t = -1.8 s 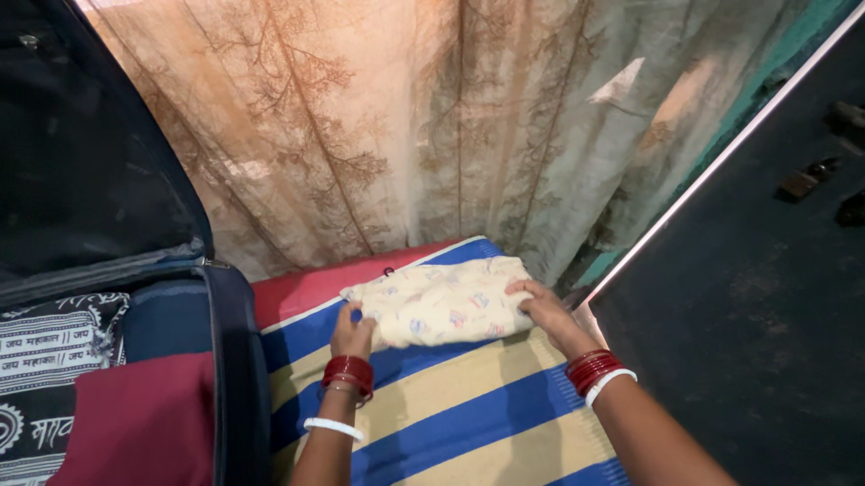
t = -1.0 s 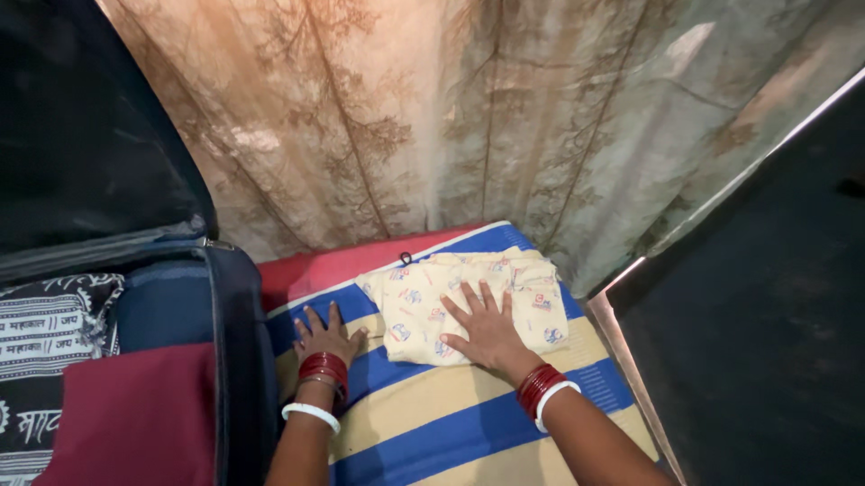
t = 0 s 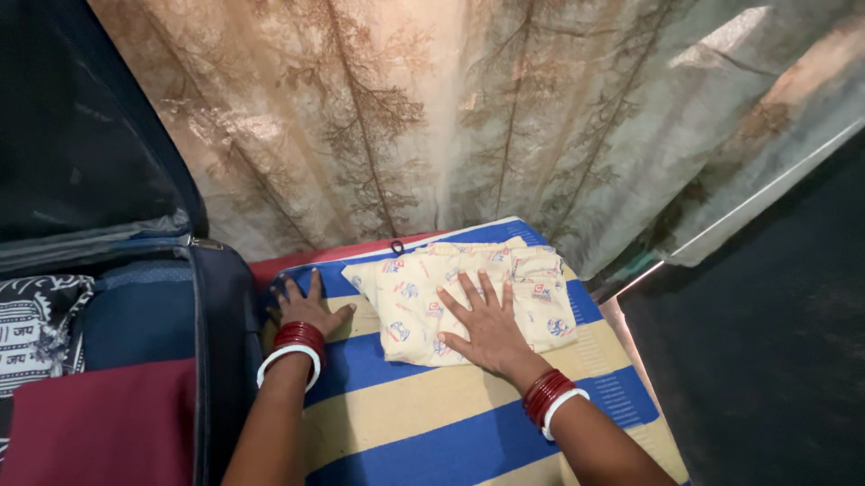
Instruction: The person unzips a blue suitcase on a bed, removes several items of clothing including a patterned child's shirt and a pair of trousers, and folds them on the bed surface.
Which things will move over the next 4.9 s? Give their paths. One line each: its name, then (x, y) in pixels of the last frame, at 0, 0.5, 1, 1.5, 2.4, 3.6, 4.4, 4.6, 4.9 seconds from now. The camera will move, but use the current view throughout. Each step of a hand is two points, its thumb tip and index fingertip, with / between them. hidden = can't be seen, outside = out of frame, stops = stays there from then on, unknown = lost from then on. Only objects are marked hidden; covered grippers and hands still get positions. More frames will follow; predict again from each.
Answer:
left hand: (354, 310)/(313, 269) (437, 312)/(422, 264) (448, 339)/(427, 283) (447, 334)/(424, 278) (341, 356)/(335, 321) outside outside outside outside
right hand: (440, 339)/(441, 292) (445, 336)/(444, 292) (493, 318)/(490, 281) (491, 311)/(486, 275) (374, 332)/(376, 314) outside outside outside outside

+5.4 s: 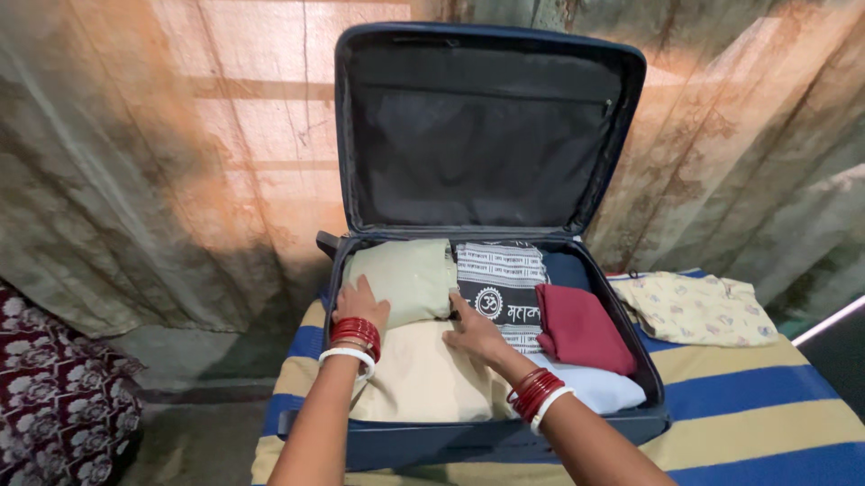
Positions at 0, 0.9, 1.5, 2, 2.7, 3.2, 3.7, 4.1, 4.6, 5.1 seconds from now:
light green trousers: (401, 279) (440, 285) (566, 324) (638, 314) (594, 344) (576, 313) (558, 352) (590, 266) (613, 223) (675, 190)
left hand: (384, 305)/(362, 280) (445, 244)/(444, 243) (514, 177)/(534, 190) (567, 312)/(558, 226) (543, 220)/(546, 225) (515, 156)/(523, 155) (465, 236)/(467, 258) (491, 278)/(494, 281) (479, 95)/(554, 130) (505, 48)/(590, 58)
right hand: (445, 336)/(455, 293) (489, 292)/(482, 295) (612, 247)/(582, 230) (811, 145)/(741, 117) (674, 179)/(634, 184) (644, 336)/(595, 300) (665, 292)/(615, 281) (728, 203)/(661, 193) (798, 124)/(753, 118) outside/(826, 39)

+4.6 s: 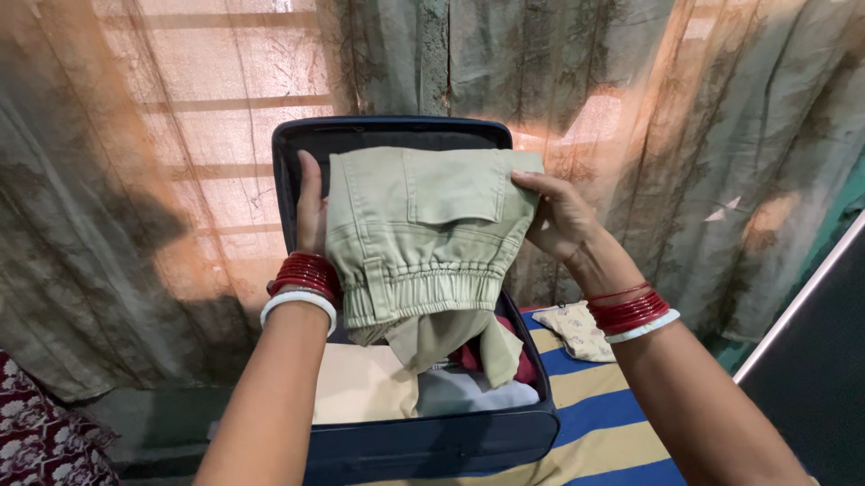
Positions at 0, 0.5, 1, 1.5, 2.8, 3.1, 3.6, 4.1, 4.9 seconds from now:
light green trousers: (426, 243) (444, 215) (453, 192) (440, 211) (520, 269) (511, 261) (443, 234) (438, 232) (469, 284)
left hand: (318, 168)/(374, 186) (308, 141)/(378, 144) (365, 100)/(373, 88) (347, 60)/(358, 88) (527, 243)/(474, 138) (470, 140)/(470, 132) (378, 24)/(345, 32) (356, 46)/(294, 40) (463, 163)/(469, 168)
right hand: (520, 174)/(504, 173) (534, 138)/(505, 127) (547, 119)/(533, 120) (548, 104)/(528, 106) (546, 104)/(538, 102) (514, 126)/(502, 137) (510, 127)/(482, 120) (509, 190)/(499, 155) (492, 150)/(485, 138)

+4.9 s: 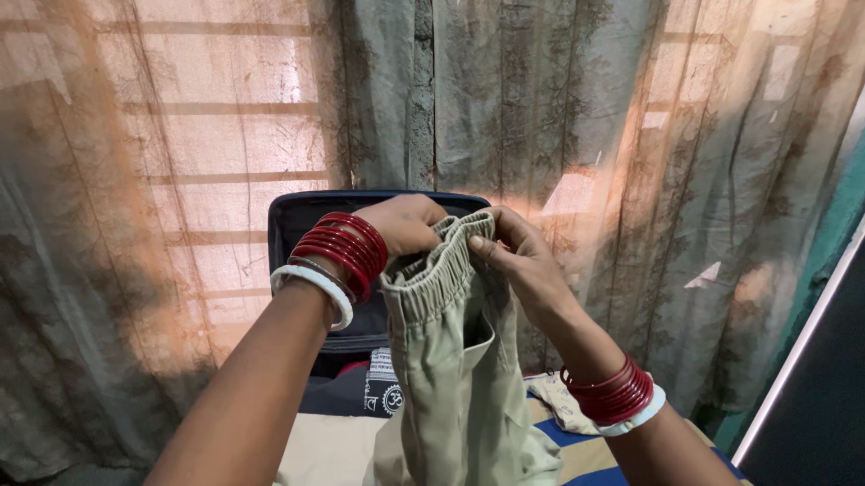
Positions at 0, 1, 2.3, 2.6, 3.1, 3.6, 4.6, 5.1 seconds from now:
light green trousers: (459, 358) (462, 345) (468, 342) (459, 331) (488, 306) (523, 319) (481, 347) (497, 361)
left hand: (450, 250)/(456, 254) (422, 295)/(448, 322) (382, 236)/(395, 231) (392, 217)/(379, 202) (421, 207)/(417, 179) (444, 282)/(463, 281) (423, 219)/(444, 222) (415, 238)/(427, 246)
right hand: (474, 239)/(468, 230) (514, 193)/(486, 201) (525, 247)/(533, 200) (527, 239)/(526, 216) (579, 175)/(575, 173) (624, 159)/(600, 157) (578, 250)/(521, 247) (549, 250)/(558, 228)

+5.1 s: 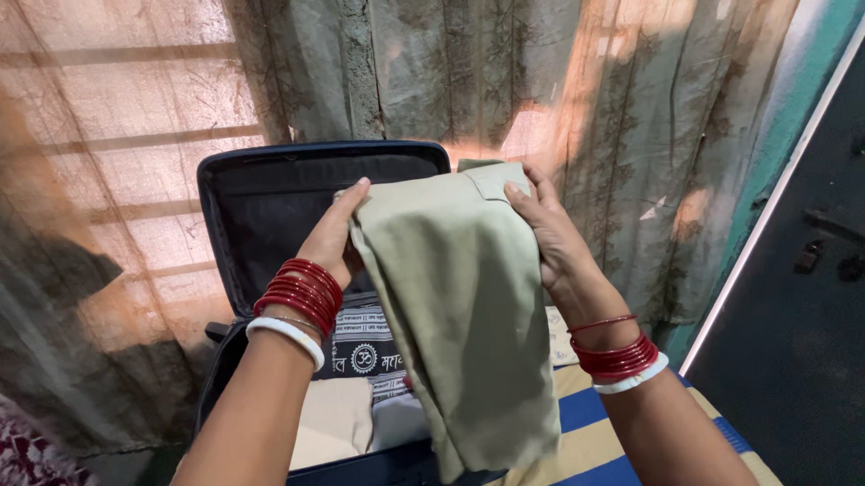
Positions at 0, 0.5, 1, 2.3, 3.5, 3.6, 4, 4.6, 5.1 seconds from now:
light green trousers: (462, 304) (450, 295) (445, 281) (428, 329) (456, 304) (446, 304) (437, 322) (408, 269) (463, 338)
left hand: (365, 182)/(381, 190) (403, 234)/(351, 148) (396, 210)/(371, 190) (331, 202)/(358, 211) (412, 299)/(370, 222) (401, 290)/(351, 221) (392, 291)/(384, 266) (389, 247)/(364, 239) (449, 260)/(467, 271)
right hand: (510, 185)/(520, 160) (503, 228)/(520, 157) (512, 221)/(509, 176) (461, 285)/(450, 266) (499, 271)/(478, 280) (493, 277)/(471, 289) (493, 294)/(470, 314) (448, 281)/(452, 247) (473, 311)/(464, 280)

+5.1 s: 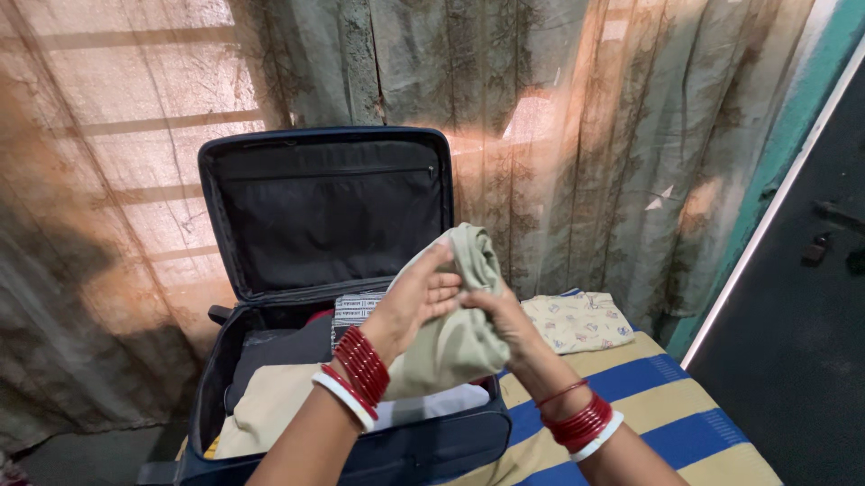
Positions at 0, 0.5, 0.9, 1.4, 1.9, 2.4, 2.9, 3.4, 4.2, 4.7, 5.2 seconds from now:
light green trousers: (453, 324) (491, 320) (525, 331) (539, 311) (536, 326) (589, 343) (582, 350) (542, 353) (511, 338) (503, 349) (505, 352)
left hand: (439, 246)/(458, 258) (400, 301)/(433, 307) (432, 304)/(459, 306) (463, 291)/(488, 293) (488, 310)/(477, 287) (546, 342)/(532, 312) (553, 358)/(534, 330) (512, 357)/(494, 341) (510, 365)/(495, 327) (515, 383)/(487, 343) (516, 386)/(489, 345)
right hand: (463, 298)/(455, 266) (540, 296)/(518, 298) (575, 317)/(546, 315) (584, 308)/(555, 297) (581, 326)/(564, 323) (639, 345)/(632, 326) (624, 344)/(613, 323) (577, 344)/(574, 317) (532, 352)/(522, 320) (526, 366)/(521, 338) (524, 368)/(521, 340)

